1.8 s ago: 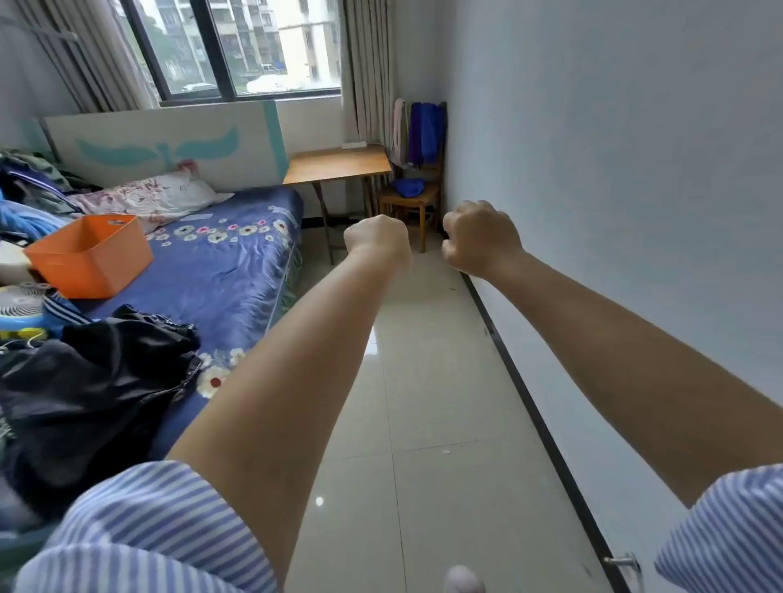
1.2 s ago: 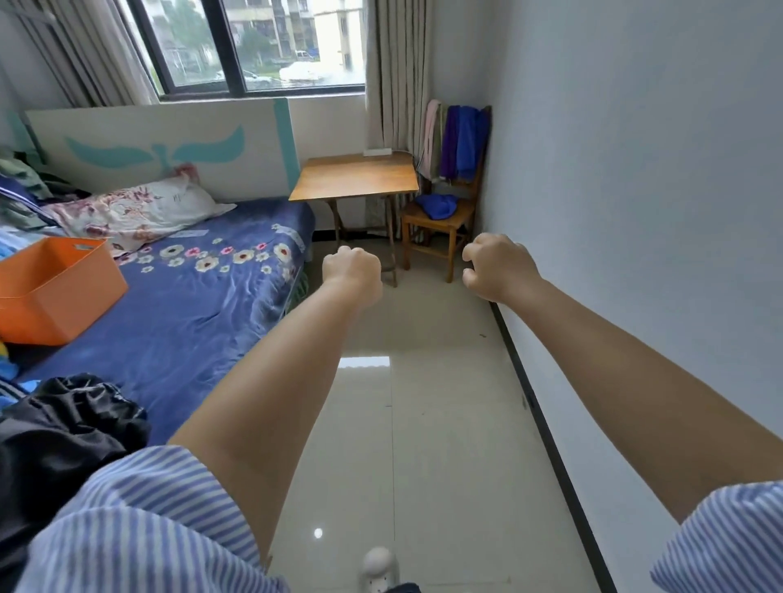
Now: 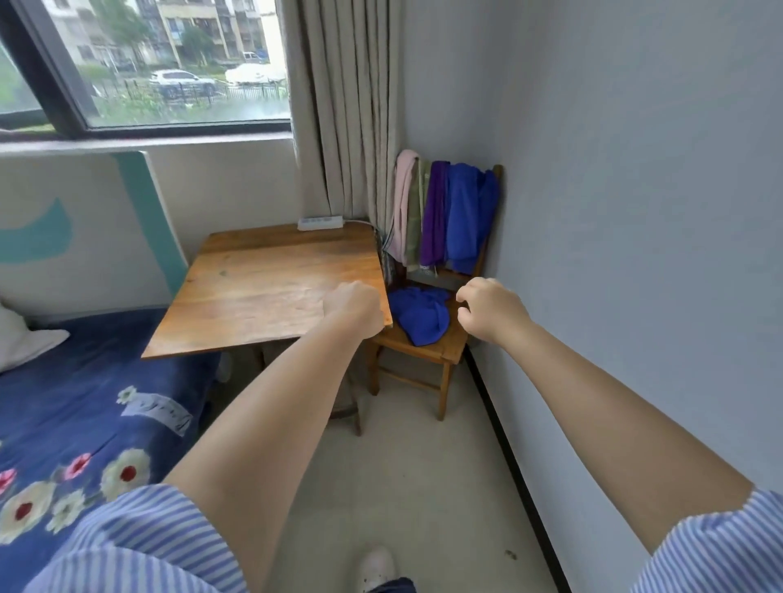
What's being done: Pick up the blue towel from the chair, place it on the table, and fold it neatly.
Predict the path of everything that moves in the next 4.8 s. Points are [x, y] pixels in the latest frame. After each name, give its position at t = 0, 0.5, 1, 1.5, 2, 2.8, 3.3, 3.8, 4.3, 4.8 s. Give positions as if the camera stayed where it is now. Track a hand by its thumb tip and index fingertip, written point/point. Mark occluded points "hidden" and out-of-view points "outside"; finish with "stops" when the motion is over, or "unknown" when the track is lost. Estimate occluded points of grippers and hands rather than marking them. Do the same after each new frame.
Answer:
blue towel with white tag: [464, 216] [464, 216] [464, 216] [466, 209] [461, 195] [316, 183] [265, 291] [279, 314] [278, 315] [266, 287]
left hand: [373, 306]/[366, 307] [395, 183]/[392, 189] [439, 159]/[436, 167] [456, 171]/[450, 173] [449, 154]/[451, 155] [283, 137]/[286, 138] [245, 268]/[245, 269] [237, 291]/[236, 298] [231, 293]/[228, 288] [208, 282]/[203, 279]
right hand: [464, 305]/[461, 296] [464, 185]/[464, 183] [474, 162]/[477, 170] [477, 166]/[474, 173] [479, 155]/[478, 158] [326, 140]/[324, 140] [282, 259]/[281, 263] [290, 281]/[295, 286] [285, 284]/[283, 288] [289, 272]/[292, 275]

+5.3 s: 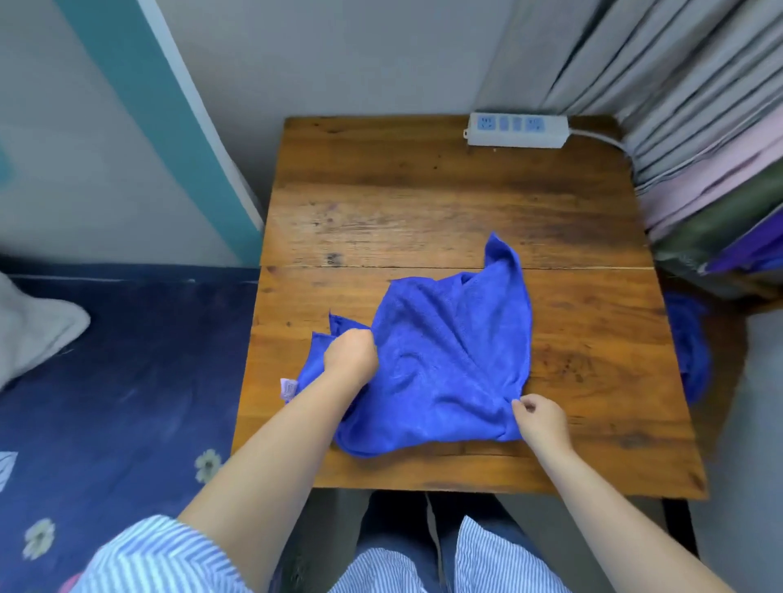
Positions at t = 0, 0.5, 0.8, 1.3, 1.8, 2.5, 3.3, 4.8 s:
blue towel with white tag: [434, 361] [436, 352] [407, 325] [430, 259] [429, 301] outside [417, 350] [405, 368]
left hand: [360, 344]/[356, 347] [363, 313]/[369, 322] [376, 223]/[378, 232] [298, 247]/[305, 254] [302, 283]/[310, 285] outside [304, 422]/[293, 422] [325, 299]/[328, 299]
right hand: [516, 401]/[513, 418] [542, 379]/[535, 379] [566, 265]/[552, 268] [619, 258]/[604, 268] [567, 294]/[550, 297] outside [548, 436]/[550, 452] [421, 280]/[420, 282]

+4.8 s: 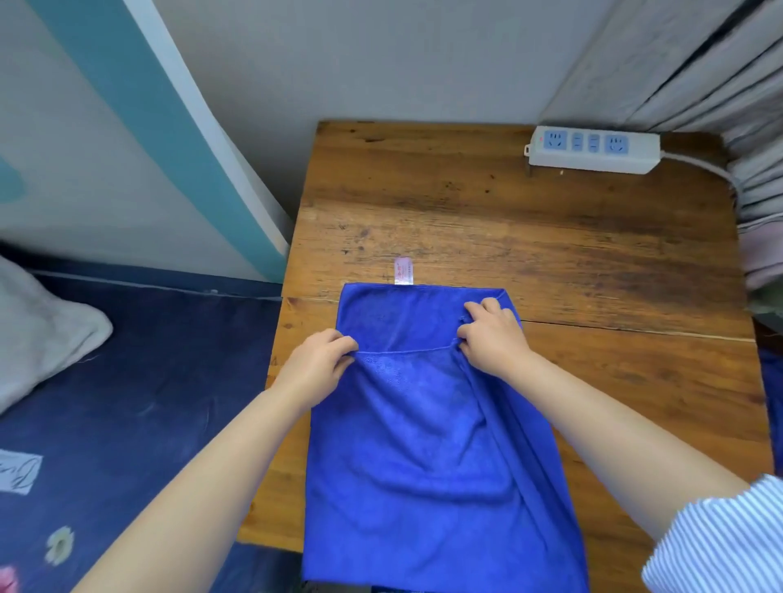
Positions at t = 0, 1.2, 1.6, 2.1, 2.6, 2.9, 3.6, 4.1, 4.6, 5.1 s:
blue towel with white tag: [434, 440] [449, 422] [446, 411] [451, 412] [452, 424] [454, 433] [457, 483] [503, 395] [490, 410] [507, 211]
left hand: [349, 352]/[352, 347] [354, 297]/[351, 299] [374, 289]/[369, 292] [373, 283]/[367, 285] [387, 296]/[384, 300] [378, 275]/[371, 296] [353, 346]/[340, 333] [208, 266]/[204, 285] [172, 202]/[180, 182] [164, 51]/[186, 35]
right hand: [460, 334]/[458, 331] [544, 342]/[551, 360] [551, 334]/[574, 348] [555, 324]/[566, 344] [553, 327]/[556, 336] [592, 342]/[604, 353] [671, 391]/[649, 377] outside outside outside

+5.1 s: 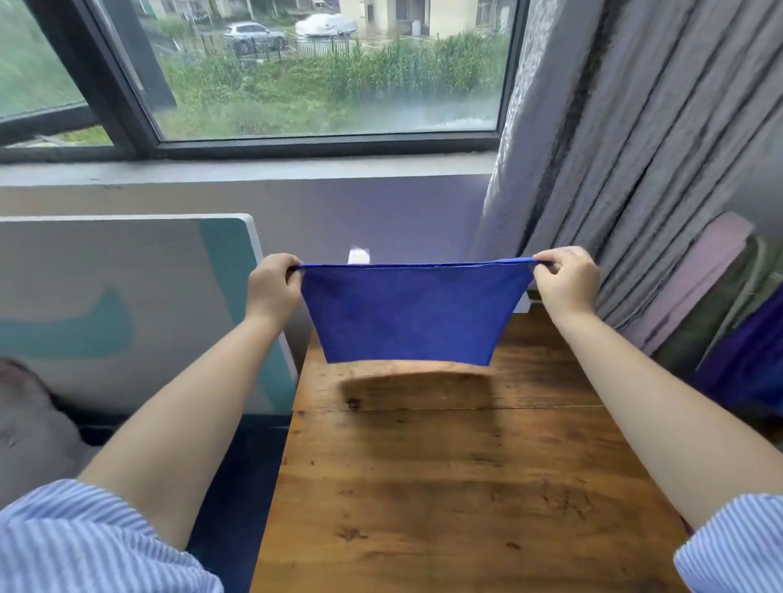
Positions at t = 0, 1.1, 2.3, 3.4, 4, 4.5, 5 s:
blue towel with white tag: [414, 312] [426, 460] [428, 467] [431, 480] [428, 511] stops
left hand: [292, 268]/[295, 263] [330, 575]/[327, 571] [386, 386]/[380, 377] [329, 422]/[330, 419] [311, 543]/[314, 538] outside/[309, 588] [330, 574]/[326, 580]
right hand: [550, 265]/[540, 254] outside [457, 386]/[462, 376] [519, 414]/[511, 409] [550, 538]/[538, 534] [543, 569]/[539, 576] [531, 572]/[529, 576]

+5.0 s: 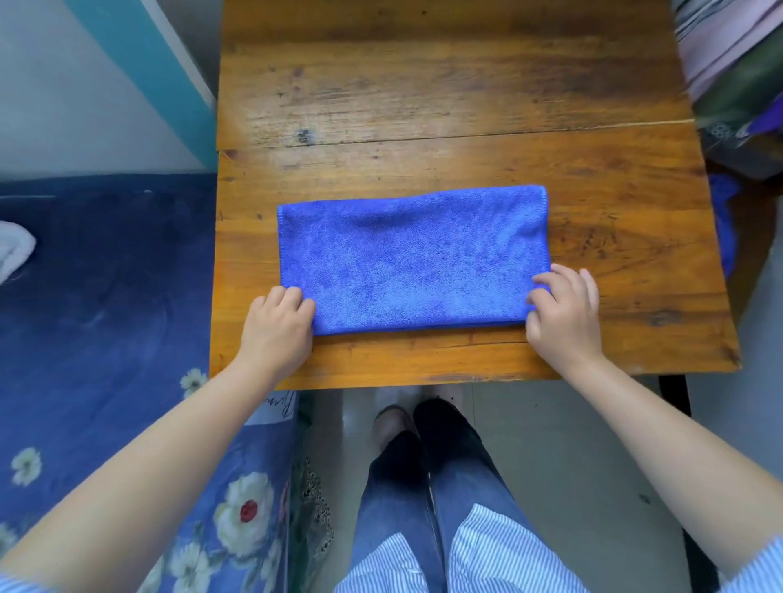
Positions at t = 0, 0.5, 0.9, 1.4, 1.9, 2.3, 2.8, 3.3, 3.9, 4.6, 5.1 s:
blue towel with white tag: [416, 260] [414, 261] [414, 261] [414, 261] [414, 261] [414, 262] [459, 260] [545, 222] [507, 251] [490, 264] [482, 266]
left hand: [298, 325]/[296, 330] [347, 232]/[323, 207] [346, 234]/[316, 205] [346, 240]/[321, 209] [432, 301]/[403, 276] [458, 243]/[451, 203] [525, 196]/[538, 197] [569, 88]/[588, 86] [411, 214]/[421, 219] [373, 248]/[392, 236] [493, 228]/[490, 218]
right hand: [540, 309]/[533, 313] [391, 256]/[396, 241] [436, 217]/[446, 180] [535, 213]/[565, 187] [514, 294]/[542, 267] [528, 308]/[552, 301] [552, 300]/[561, 286] [696, 175]/[682, 154] [547, 315]/[527, 316] [486, 359]/[474, 348] [548, 258]/[551, 234]

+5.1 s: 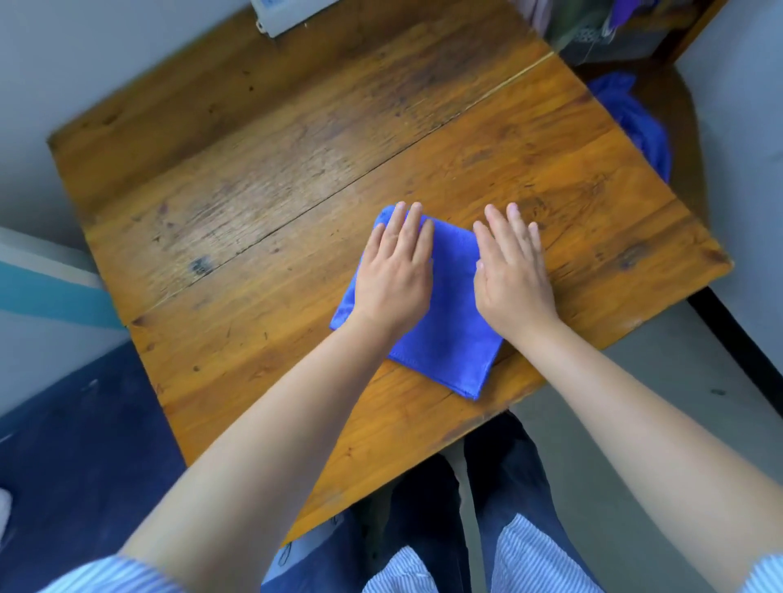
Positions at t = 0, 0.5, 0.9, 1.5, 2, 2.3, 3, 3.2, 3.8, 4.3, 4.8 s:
blue towel with white tag: [434, 301] [434, 301] [434, 301] [443, 294] [398, 396] outside hidden hidden hidden hidden outside
left hand: [417, 266]/[413, 251] [417, 234]/[378, 206] [339, 303]/[329, 321] [356, 332]/[355, 339] [319, 466]/[308, 474] outside unknown
right hand: [486, 265]/[479, 236] [477, 297]/[486, 267] [466, 240]/[470, 229] [393, 223]/[388, 221] [370, 313]/[342, 311] outside unknown

